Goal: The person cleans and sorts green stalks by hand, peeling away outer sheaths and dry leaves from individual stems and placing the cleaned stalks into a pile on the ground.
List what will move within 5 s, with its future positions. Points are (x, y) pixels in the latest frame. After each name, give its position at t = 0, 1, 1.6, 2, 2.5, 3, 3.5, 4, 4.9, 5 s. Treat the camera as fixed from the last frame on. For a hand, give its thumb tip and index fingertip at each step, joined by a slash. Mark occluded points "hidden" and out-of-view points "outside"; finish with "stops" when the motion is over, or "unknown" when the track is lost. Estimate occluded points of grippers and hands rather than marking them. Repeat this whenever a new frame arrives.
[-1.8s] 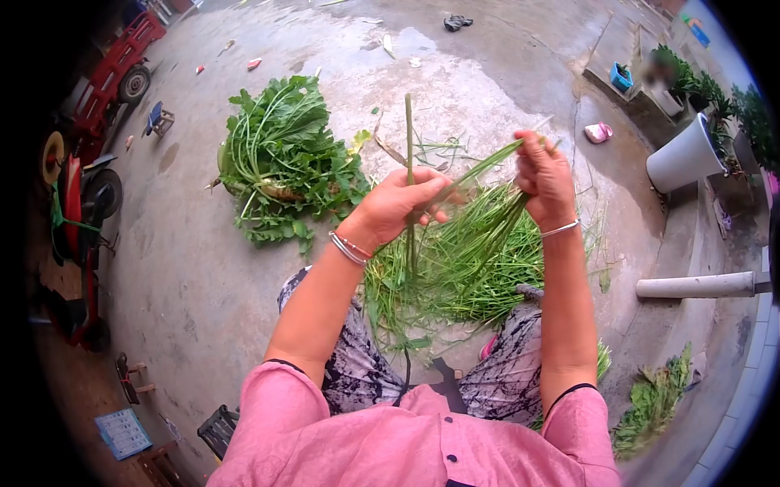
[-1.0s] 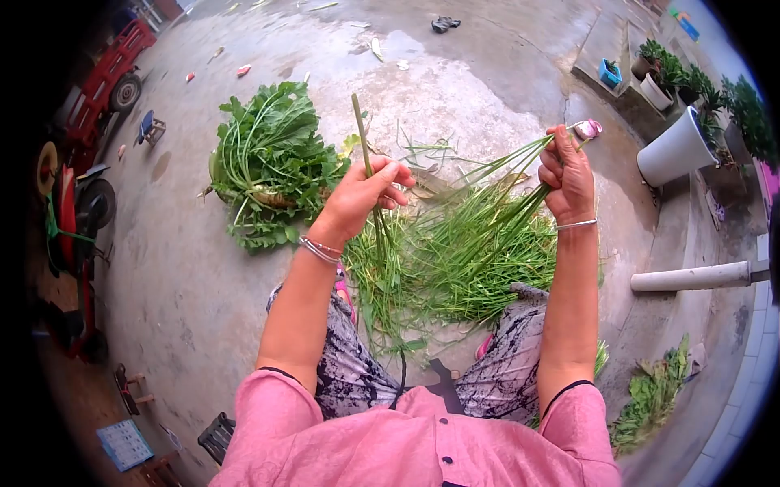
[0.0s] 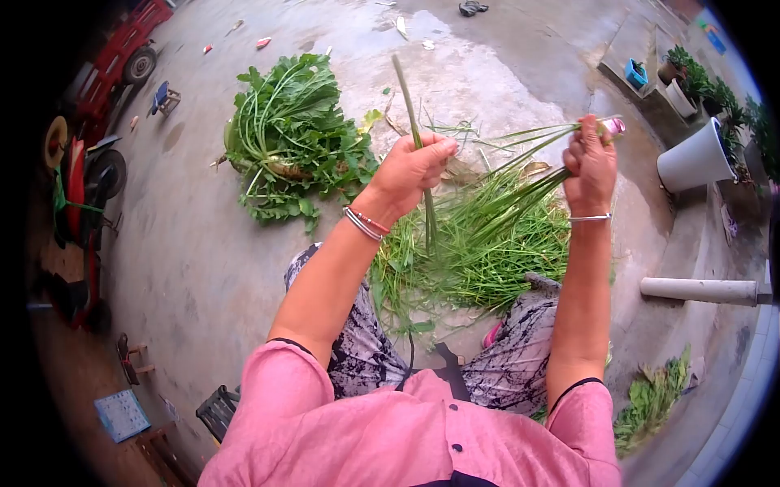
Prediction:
bunch of slender green stalks: (534, 189) (468, 147) (501, 208) (503, 216) (536, 192) (506, 222) (491, 231) (495, 236) (535, 199) (533, 201)
single green stalk with dry sheath: (423, 164) hidden (458, 182) (452, 171) (445, 170) (458, 178) (454, 184) (461, 190) (379, 158) hidden
left hand: (450, 144)/(453, 150) (457, 167)/(453, 155) (463, 161)/(471, 154) (457, 155)/(460, 150) (447, 150)/(452, 141) (455, 146)/(463, 138) (458, 154)/(456, 149) (458, 149)/(467, 152) (372, 141)/(339, 113) (377, 130)/(347, 103)
right hand: (591, 116)/(586, 126) (455, 159)/(461, 159) (490, 135)/(476, 140) (474, 147)/(475, 146) (549, 123)/(545, 134) (469, 159)/(461, 154) (458, 169)/(458, 161) (469, 167)/(462, 166) (573, 133)/(563, 140) (574, 135)/(564, 141)

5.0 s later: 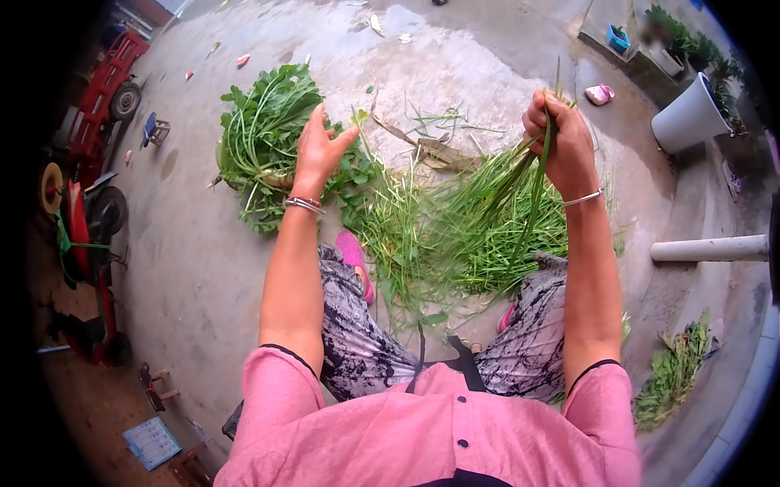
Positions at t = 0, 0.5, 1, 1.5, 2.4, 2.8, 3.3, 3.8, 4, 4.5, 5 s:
bunch of slender green stalks: (518, 173) (541, 159) (688, 288) (618, 379) hidden hidden hidden hidden hidden hidden hidden
handful of green stalks with dry leaves: hidden hidden hidden hidden (493, 200) (488, 198) (485, 186) (473, 176) (485, 154) (463, 181) (443, 143)
left hand: (354, 127)/(322, 106) (423, 164)/(417, 144) (440, 187)/(440, 166) (486, 223)/(482, 211) (496, 216)/(486, 202) (488, 209)/(478, 194) (494, 191)/(486, 181) (484, 154)/(484, 145) (491, 125)/(498, 115) (438, 114)/(462, 105) (451, 142)/(455, 122)
right hand: (549, 98)/(540, 107) (591, 93)/(579, 93) (746, 275)/(741, 267) (657, 342)/(652, 345) (614, 311)/(615, 309) (591, 258)/(591, 253) (539, 242)/(540, 224) (559, 237)/(560, 224) (586, 220)/(584, 209) (498, 213)/(491, 183) (456, 171)/(454, 150)

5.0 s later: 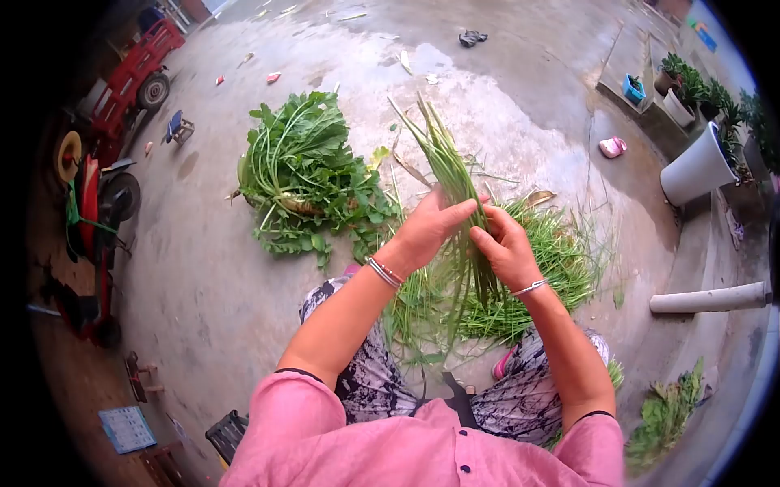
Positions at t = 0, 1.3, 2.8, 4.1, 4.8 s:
handful of green stalks with dry leaves: (463, 201) (474, 218) (478, 221) (392, 174) (479, 213)
green stalk with pale white base: hidden hidden (507, 221) (559, 215) (503, 232)
left hand: (471, 202)/(476, 181) (496, 220)/(495, 210) (492, 229)/(497, 220) (415, 161)/(406, 162) (507, 219)/(505, 212)
right hand: (472, 228)/(472, 207) (562, 183)/(561, 165) (514, 201)/(510, 195) (602, 179)/(595, 182) (532, 182)/(522, 193)

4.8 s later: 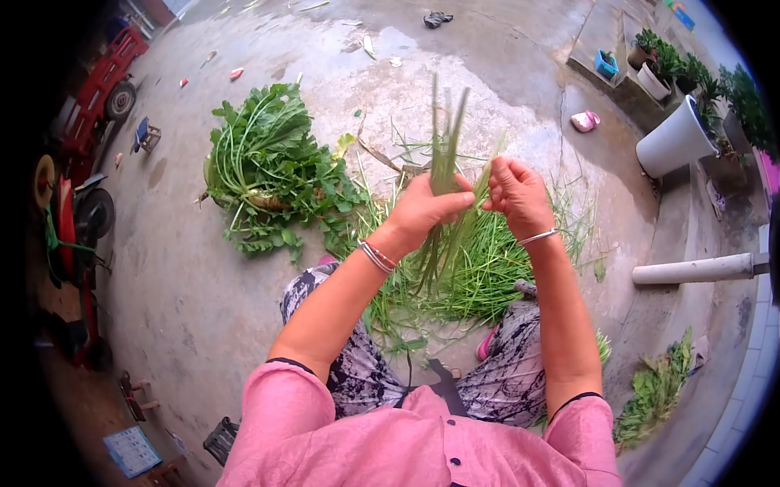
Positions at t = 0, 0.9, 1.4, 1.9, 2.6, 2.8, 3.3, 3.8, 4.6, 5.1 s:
handful of green stalks with dry leaves: (441, 195) (426, 206) (420, 204) (391, 188) (417, 190) (374, 182) (425, 200) (416, 197) (417, 211) (373, 190)
green stalk with pale white base: (469, 213) (448, 207) (450, 207) (512, 193) (486, 188) (508, 181) (475, 199) (454, 187) (489, 186) (531, 186)
left hand: (472, 199)/(469, 191) (453, 201)/(455, 194) (449, 198)/(452, 193) (420, 180)/(421, 177) (446, 181)/(442, 182) (395, 147)/(392, 153) (455, 186)/(464, 182) (451, 199)/(450, 193) (448, 211)/(452, 206) (404, 174)/(405, 173)
right hand: (497, 159)/(487, 171) (557, 153)/(551, 153) (478, 179)/(472, 176) (553, 151)/(548, 159) (524, 149)/(516, 148) (558, 145)/(547, 139) (510, 160)/(495, 153) (506, 163)/(496, 167) (546, 147)/(531, 151) (599, 153)/(586, 154)

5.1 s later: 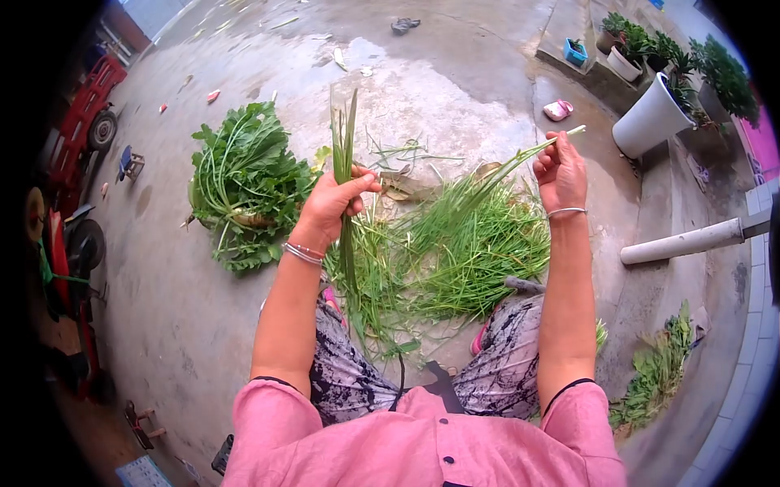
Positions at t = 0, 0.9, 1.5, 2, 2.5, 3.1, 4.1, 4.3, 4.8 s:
handful of green stalks with dry leaves: (345, 195) (380, 193) (361, 196) (397, 211) (401, 207) (297, 196) (412, 213) (401, 208) (398, 203)
green stalk with pale white base: (500, 174) (463, 177) (544, 174) (480, 191) (480, 199) (540, 190) (480, 191) (480, 195) (479, 189)
left hand: (372, 176)/(374, 175) (407, 171)/(403, 177) (384, 171)/(383, 174) (430, 209)/(428, 203) (409, 178)/(421, 176) (258, 148)/(266, 150) (442, 204)/(452, 203) (432, 192)/(439, 187) (423, 187)/(428, 186)
right hand: (564, 134)/(551, 136) (503, 137)/(491, 143) (604, 141)/(591, 138) (451, 157)/(448, 151) (460, 151)/(460, 157) (547, 135)/(541, 133) (464, 151)/(456, 150) (450, 155)/(453, 155) (444, 169)/(445, 165)

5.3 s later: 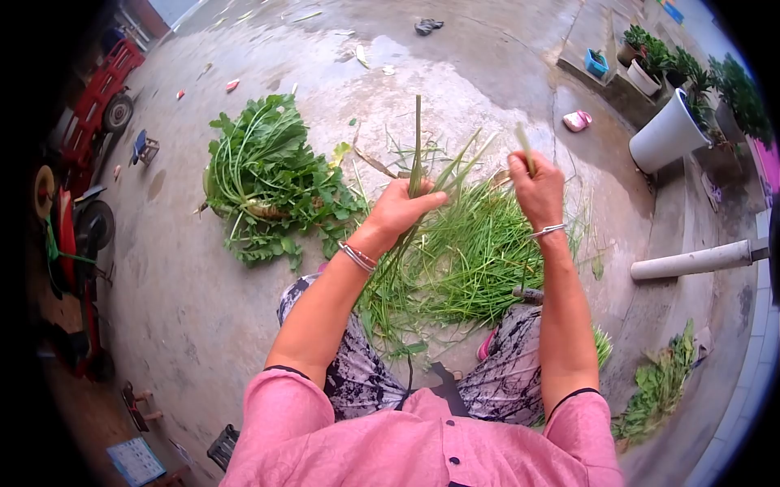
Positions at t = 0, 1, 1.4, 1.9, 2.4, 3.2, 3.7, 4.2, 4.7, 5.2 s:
handful of green stalks with dry leaves: (414, 207) (408, 215) (407, 211) (423, 222) (409, 216) (428, 227) (346, 189) (434, 207) (418, 206) (401, 190)
green stalk with pale white base: (536, 189) (551, 196) (532, 197) (520, 195) (524, 195) (507, 197) (570, 196) (519, 196) (517, 195) (562, 195)
left hand: (442, 197)/(442, 198) (437, 210)/(435, 211) (429, 199)/(432, 201) (443, 218)/(450, 227) (425, 198)/(436, 207) (457, 215)/(459, 225) (355, 147)/(356, 157) (468, 204)/(464, 185) (458, 189)/(446, 185) (434, 187)/(429, 189)
right hand: (516, 156)/(510, 160) (541, 146)/(541, 147) (502, 166)/(502, 163) (493, 161)/(490, 158) (490, 187)/(489, 155) (501, 142)/(489, 151) (604, 151)/(592, 148) (544, 145)/(530, 149) (539, 143)/(525, 148) (598, 155)/(584, 153)

